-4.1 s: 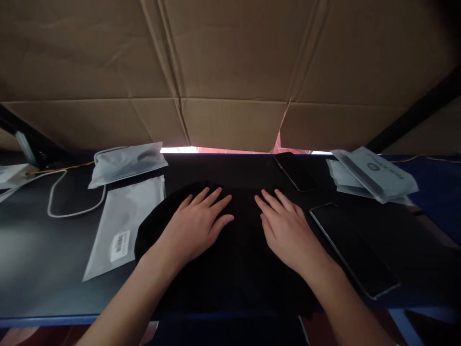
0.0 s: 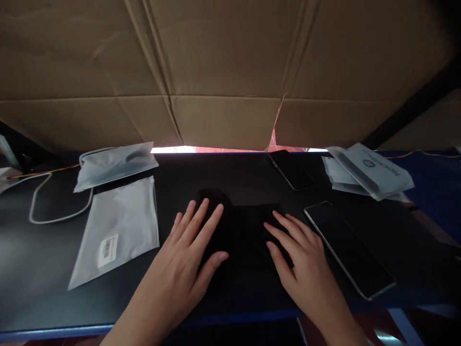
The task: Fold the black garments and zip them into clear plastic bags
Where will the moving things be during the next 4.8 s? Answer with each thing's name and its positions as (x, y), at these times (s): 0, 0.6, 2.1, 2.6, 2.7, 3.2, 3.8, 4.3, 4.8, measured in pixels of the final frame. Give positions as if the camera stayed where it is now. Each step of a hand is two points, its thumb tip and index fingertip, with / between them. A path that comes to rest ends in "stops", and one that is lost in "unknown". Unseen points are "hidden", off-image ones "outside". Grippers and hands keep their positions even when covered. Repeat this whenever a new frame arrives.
black garment: (241, 242) (242, 240) (248, 245) (248, 243) (250, 243) (261, 236) (252, 246) (272, 232) (239, 237)
frosted zip bag with barcode: (117, 229) (117, 229) (173, 237) (171, 240) (172, 240) (191, 245) (190, 225) stops
left hand: (221, 249)/(221, 208) (208, 231)/(228, 209) (201, 246)/(204, 226) (196, 248)/(198, 258) (194, 249)/(197, 257) (164, 227)/(166, 233) (193, 227)/(194, 235) (210, 233)/(213, 236) (214, 235)/(215, 241)
right hand: (270, 244)/(263, 225) (267, 246)/(259, 222) (267, 252)/(257, 225) (248, 254)/(227, 238) (239, 256)/(219, 241) (216, 272)/(204, 274) (257, 287)/(241, 237) (272, 237)/(266, 214) (231, 265)/(212, 243)

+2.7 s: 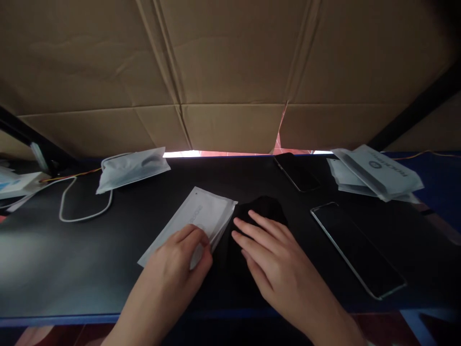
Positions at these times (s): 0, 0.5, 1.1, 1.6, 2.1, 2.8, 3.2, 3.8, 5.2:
black garment: (258, 240) (268, 233) (260, 243) (280, 229) (247, 234) (238, 229) (246, 227) (239, 231) (219, 247)
frosted zip bag with barcode: (189, 234) (207, 237) (207, 219) (210, 219) (208, 218) (198, 216) (204, 223) (199, 233) (189, 242)
left hand: (206, 244)/(209, 253) (182, 222)/(183, 228) (206, 224)/(207, 231) (220, 229)/(223, 233) (225, 231)/(226, 237) (202, 223)/(213, 213) (211, 245)/(221, 221) (214, 251)/(224, 219) (209, 248)/(213, 211)
right hand: (249, 251)/(229, 237) (227, 267)/(216, 268) (266, 283)/(249, 234) (279, 233)/(274, 211) (240, 261)/(222, 240) (234, 248)/(221, 221) (231, 245)/(223, 219) (223, 263)/(206, 242) (204, 282)/(194, 258)

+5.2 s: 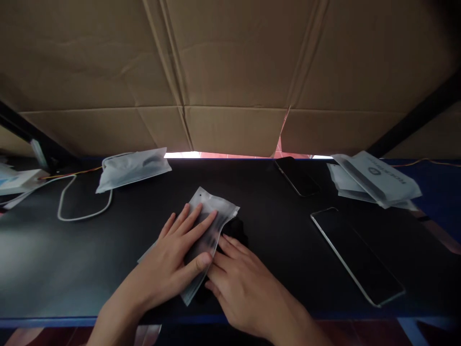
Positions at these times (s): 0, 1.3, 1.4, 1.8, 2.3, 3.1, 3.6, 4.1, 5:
black garment: (220, 250) (204, 254) (203, 255) (206, 264) (214, 261) (219, 260) (217, 264) (203, 243) (142, 238)
frosted zip bag with barcode: (192, 244) (187, 259) (187, 261) (203, 265) (210, 264) (217, 263) (212, 270) (201, 243) (142, 236)
left hand: (210, 251)/(214, 214) (200, 245)/(211, 222) (200, 245)/(208, 215) (224, 268)/(229, 221) (237, 283)/(235, 224) (235, 254)/(243, 213) (234, 209)/(238, 218) (218, 187)/(220, 191) (157, 242)/(165, 212)
right hand: (204, 285)/(194, 260) (200, 282)/(189, 284) (215, 273)/(205, 268) (211, 262)/(193, 251) (248, 246)/(241, 229) (237, 228)/(240, 224) (241, 217)/(241, 230) (236, 285)/(240, 307) (265, 248)/(265, 223)

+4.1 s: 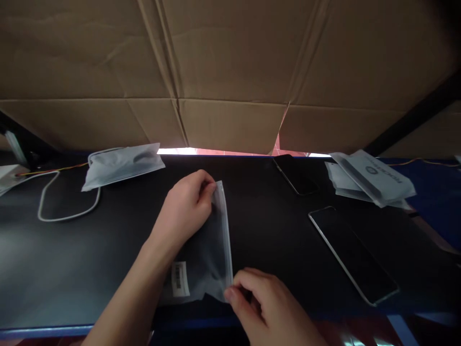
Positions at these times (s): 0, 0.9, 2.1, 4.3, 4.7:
black garment: (198, 245) (132, 241) hidden (226, 263) (232, 262)
frosted zip bag with barcode: (196, 245) (130, 240) hidden (212, 275) (216, 270)
left hand: (214, 186)/(217, 191) (149, 245)/(157, 213) unknown
right hand: (233, 288)/(237, 312) (263, 249)/(263, 223) (264, 246)/(263, 223) (273, 213)/(265, 202) (249, 266)/(248, 231)

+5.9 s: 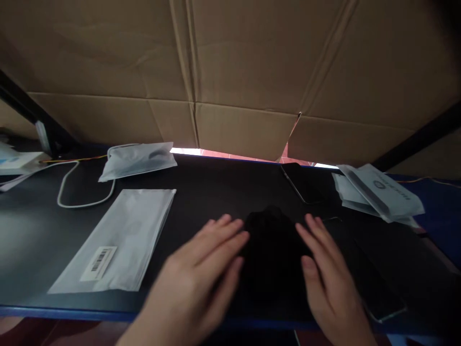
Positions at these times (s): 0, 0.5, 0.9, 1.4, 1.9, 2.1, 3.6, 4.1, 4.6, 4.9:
black garment: (272, 255) (268, 250) (262, 255) (243, 247) (223, 256) (227, 257) (228, 262) (233, 256) (233, 254) (240, 248)
left hand: (231, 260)/(249, 235) (288, 273)/(277, 242) (232, 243)/(232, 239) (222, 257)/(221, 238) (149, 237)/(153, 211) (191, 235)/(201, 231) (220, 251)/(221, 217) (239, 241)/(235, 209) (236, 217)/(235, 195) (220, 188)/(226, 184)
right hand: (304, 256)/(301, 225) (295, 255)/(290, 225) (299, 255)/(290, 225) (296, 256)/(282, 227) (297, 253)/(283, 233) (303, 250)/(285, 239) (309, 286)/(288, 255) (263, 234)/(260, 208) (261, 217)/(255, 197) (271, 194)/(264, 190)

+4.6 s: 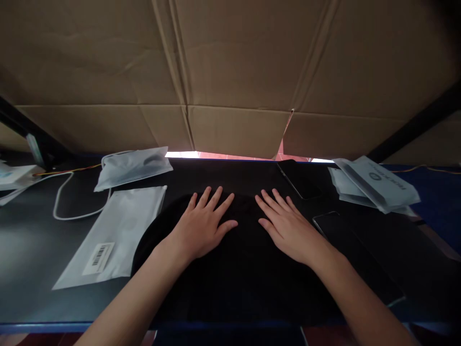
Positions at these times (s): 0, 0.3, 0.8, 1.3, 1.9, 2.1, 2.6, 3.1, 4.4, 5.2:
black garment: (234, 255) (241, 249) (241, 255) (232, 240) (227, 238) (226, 237) (230, 239) (251, 239) (264, 246) (261, 249)
frosted zip bag with barcode: (115, 236) (115, 236) (115, 236) (115, 236) (115, 236) (115, 236) (115, 236) (115, 236) (115, 236) (138, 237)
left hand: (234, 218)/(232, 196) (218, 190)/(224, 186) (207, 249)/(218, 238) (207, 248)/(221, 241) (223, 234)/(235, 214) (181, 219)/(172, 196) (200, 210)/(184, 227) (234, 231)/(234, 208) (307, 250)/(290, 219) (167, 239)/(166, 228)
right hand: (259, 217)/(253, 197) (269, 193)/(261, 189) (292, 255)/(281, 235) (300, 257)/(295, 250) (272, 246)/(262, 221) (287, 254)/(281, 224) (288, 256)/(285, 226) (286, 257)/(282, 227) (318, 248)/(314, 222) (313, 260)/(301, 240)

